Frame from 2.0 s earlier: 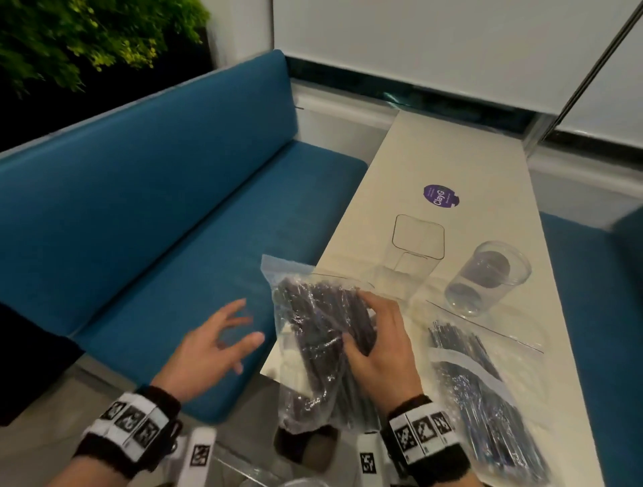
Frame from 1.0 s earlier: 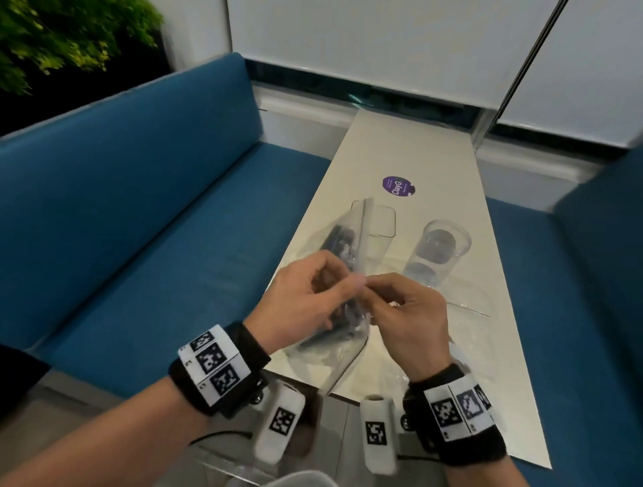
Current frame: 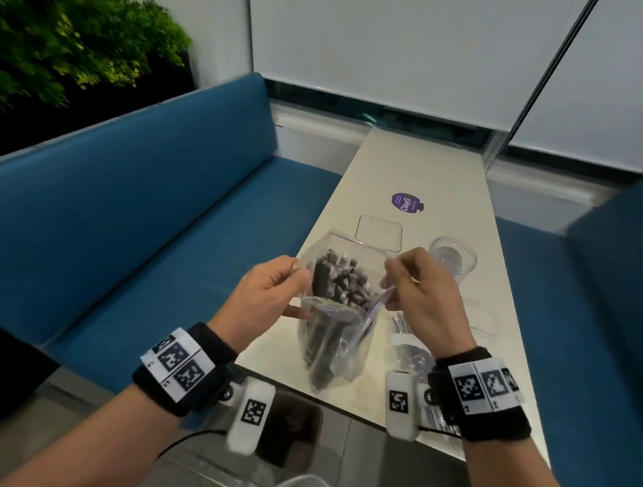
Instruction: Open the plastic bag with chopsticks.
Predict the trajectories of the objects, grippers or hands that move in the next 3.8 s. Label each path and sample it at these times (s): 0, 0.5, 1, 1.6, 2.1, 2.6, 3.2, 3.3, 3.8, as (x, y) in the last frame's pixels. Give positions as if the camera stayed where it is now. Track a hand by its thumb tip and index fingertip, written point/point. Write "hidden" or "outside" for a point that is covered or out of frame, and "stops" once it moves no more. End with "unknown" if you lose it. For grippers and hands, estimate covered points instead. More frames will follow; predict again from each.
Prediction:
clear zip plastic bag: (340, 306) (328, 309) (335, 302) (333, 298) (340, 313) (333, 294) (344, 317) (344, 318) (338, 315)
thick bundle of wrapped dark chopsticks: (334, 311) (322, 314) (330, 304) (337, 297) (343, 320) (334, 294) (346, 321) (345, 322) (343, 316)
left hand: (307, 271)/(300, 293) (317, 233)/(312, 265) (314, 241)/(303, 248) (302, 251)/(309, 262) (314, 255)/(318, 285) (303, 245)/(315, 265) (312, 260)/(315, 278) (306, 264)/(312, 274) (317, 265)/(315, 288)
right hand: (393, 258)/(394, 272) (386, 272)/(388, 265) (383, 287)/(390, 282) (388, 288)/(378, 274) (376, 265)/(366, 280) (369, 305)/(379, 293) (389, 279)/(390, 304) (394, 276)/(395, 307) (386, 302)/(387, 296)

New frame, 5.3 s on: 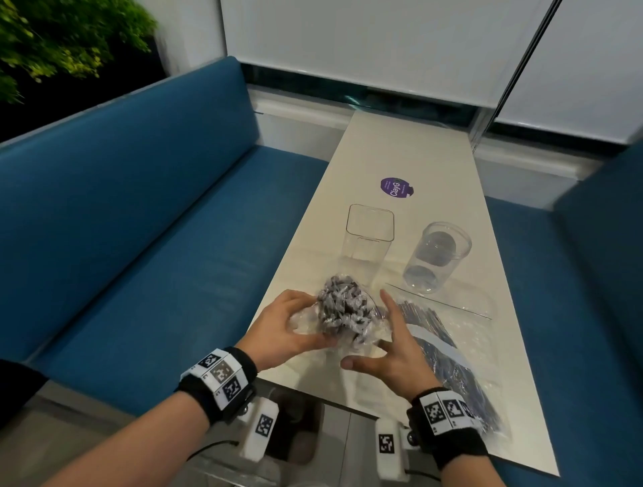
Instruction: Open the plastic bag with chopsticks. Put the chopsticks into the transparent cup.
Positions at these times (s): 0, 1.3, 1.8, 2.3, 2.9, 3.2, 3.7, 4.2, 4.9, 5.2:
clear zip plastic bag: (342, 326) (343, 310) (385, 300) (372, 304) (420, 124) (388, 152) (385, 175) (392, 177) (391, 177) (394, 136)
thick bundle of wrapped dark chopsticks: (347, 313) (339, 284) (385, 279) (355, 268) (405, 151) (385, 170) (379, 197) (374, 229) (371, 236) (371, 236)
left hand: (337, 339)/(324, 300) (346, 297)/(342, 267) (356, 326)/(326, 221) (353, 279)/(398, 270) (398, 169)/(390, 143) (377, 186)/(378, 173) (387, 198)/(387, 190) (376, 195)/(370, 176) (362, 189)/(367, 180) (366, 146)/(368, 115)
right hand: (340, 367)/(376, 290) (319, 377)/(372, 283) (351, 337)/(368, 309) (361, 312)/(373, 260) (394, 161)/(417, 134) (377, 170)/(399, 155) (370, 189)/(394, 175) (392, 188)/(399, 187) (393, 193)/(396, 190) (412, 148)/(421, 136)

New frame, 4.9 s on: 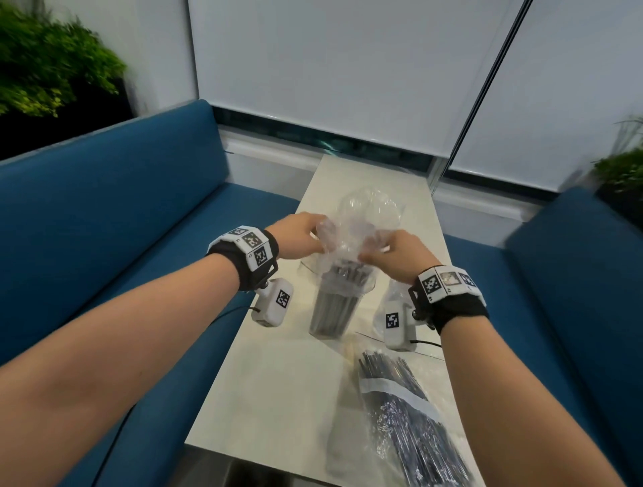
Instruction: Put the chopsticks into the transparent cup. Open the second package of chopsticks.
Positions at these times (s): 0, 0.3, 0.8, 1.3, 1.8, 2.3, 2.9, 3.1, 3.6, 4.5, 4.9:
clear zip plastic bag: (357, 233) (358, 198) (330, 277) (301, 378) (312, 364) stops
clear zip plastic bag with white stripe: (407, 412) (407, 412) (407, 412) (407, 412) (443, 430) (511, 443) (543, 437) (566, 451) (552, 440) (561, 457) outside
thinner bundle of wrapped dark chopsticks: (410, 419) (410, 419) (410, 419) (410, 419) (435, 428) (482, 444) (523, 429) (545, 446) (542, 430) (545, 414) (578, 458)
left hand: (329, 245)/(334, 236) (332, 209)/(333, 179) (287, 275)/(297, 262) (258, 400)/(294, 375) (352, 428)/(362, 423) (459, 378)/(455, 365) (493, 367)/(493, 356) (507, 376)/(484, 360) (499, 413)/(495, 417) (538, 441)/(535, 445) (527, 432)/(531, 447)
right hand: (359, 251)/(362, 246) (375, 214)/(383, 202) (391, 315)/(402, 268) (352, 406)/(354, 391) (452, 458)/(472, 424) outside (556, 438)/(557, 435) (548, 442)/(561, 450) (507, 446)/(510, 449) (543, 426)/(539, 439) (576, 425)/(579, 444)

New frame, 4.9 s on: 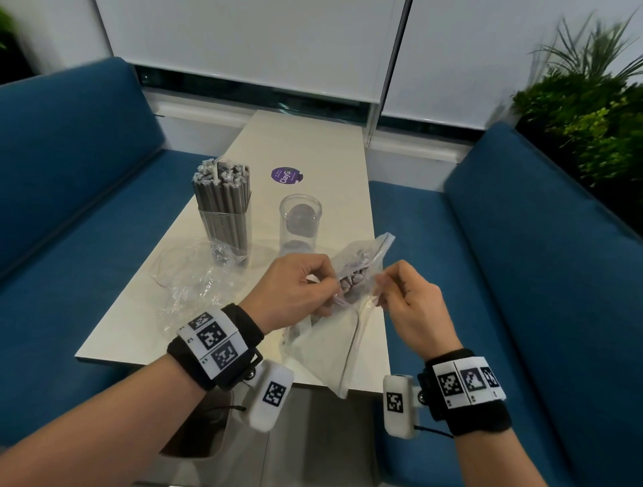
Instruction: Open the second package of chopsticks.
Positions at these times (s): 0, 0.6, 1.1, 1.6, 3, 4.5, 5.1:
clear zip plastic bag with white stripe: (342, 306) (317, 290) (317, 282) (326, 285) (326, 302) (311, 308) (317, 298)
thinner bundle of wrapped dark chopsticks: (347, 283) (306, 288) (314, 280) (321, 291) (323, 302) (309, 288) (319, 279)
left hand: (333, 282)/(332, 292) (292, 250)/(291, 235) (309, 227)/(313, 237) (318, 231)/(321, 258) (312, 298)/(308, 243) (302, 301)/(307, 254) (308, 301)/(305, 255)
right hand: (380, 275)/(381, 290) (384, 269)/(385, 263) (360, 266)/(358, 274) (351, 251)/(363, 247) (355, 300)/(351, 249) (336, 303)/(337, 257) (311, 330)/(329, 268)

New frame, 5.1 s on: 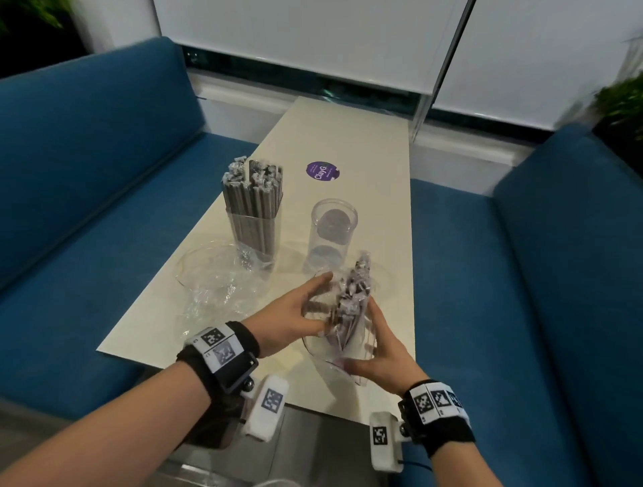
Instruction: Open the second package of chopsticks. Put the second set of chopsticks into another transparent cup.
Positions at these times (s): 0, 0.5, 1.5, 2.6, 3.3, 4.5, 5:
clear zip plastic bag with white stripe: (344, 331) (348, 332) (375, 313) (365, 129) (359, 163) (364, 161) (398, 105)
thinner bundle of wrapped dark chopsticks: (349, 309) (345, 312) (364, 275) (355, 143) (334, 210) (328, 216) (328, 216)
left hand: (333, 331)/(335, 275) (347, 317)/(338, 268) (379, 295)/(350, 257) (359, 173)/(351, 163) (347, 202)/(329, 167) (334, 176)/(344, 160) (350, 139)/(343, 80)
right hand: (333, 364)/(360, 290) (366, 323)/(377, 284) (349, 327)/(360, 309) (349, 140)/(365, 130) (354, 164)/(377, 153) (375, 146)/(374, 150) (421, 95)/(411, 102)

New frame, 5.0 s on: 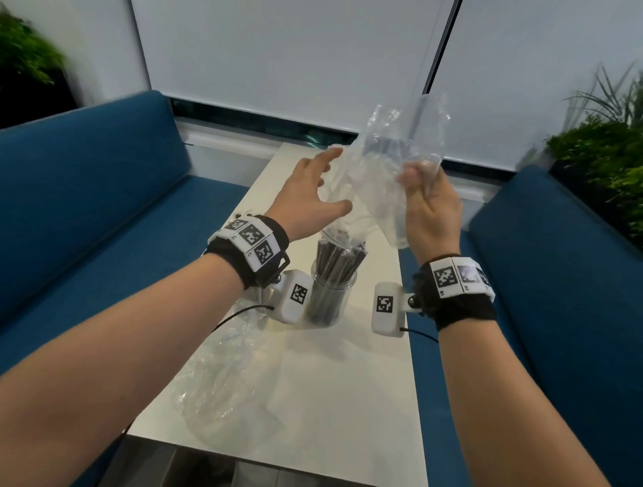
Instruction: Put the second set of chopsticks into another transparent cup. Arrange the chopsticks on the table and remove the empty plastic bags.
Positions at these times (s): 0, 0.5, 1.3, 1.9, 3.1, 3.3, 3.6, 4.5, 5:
clear zip plastic bag with white stripe: (390, 171) (364, 351) (324, 403) stops
thinner bundle of wrapped dark chopsticks: (334, 276) (334, 276) (335, 272) (337, 267) (335, 272) (336, 274) (333, 274) (336, 258) (336, 258)
left hand: (349, 201)/(340, 150) (319, 335)/(333, 323) (327, 287)/(314, 235) (339, 269)/(327, 249) (327, 290)/(320, 255) (337, 270)/(333, 250) (331, 280)/(324, 247) (219, 260)/(213, 241) (246, 241)/(251, 223)
right hand: (412, 167)/(402, 170) (395, 359)/(407, 342) (347, 292)/(378, 239) (337, 266)/(367, 220) (336, 285)/(348, 239) (342, 267)/(342, 254) (344, 277)/(349, 248) (268, 289)/(284, 243) (253, 244)/(267, 218)

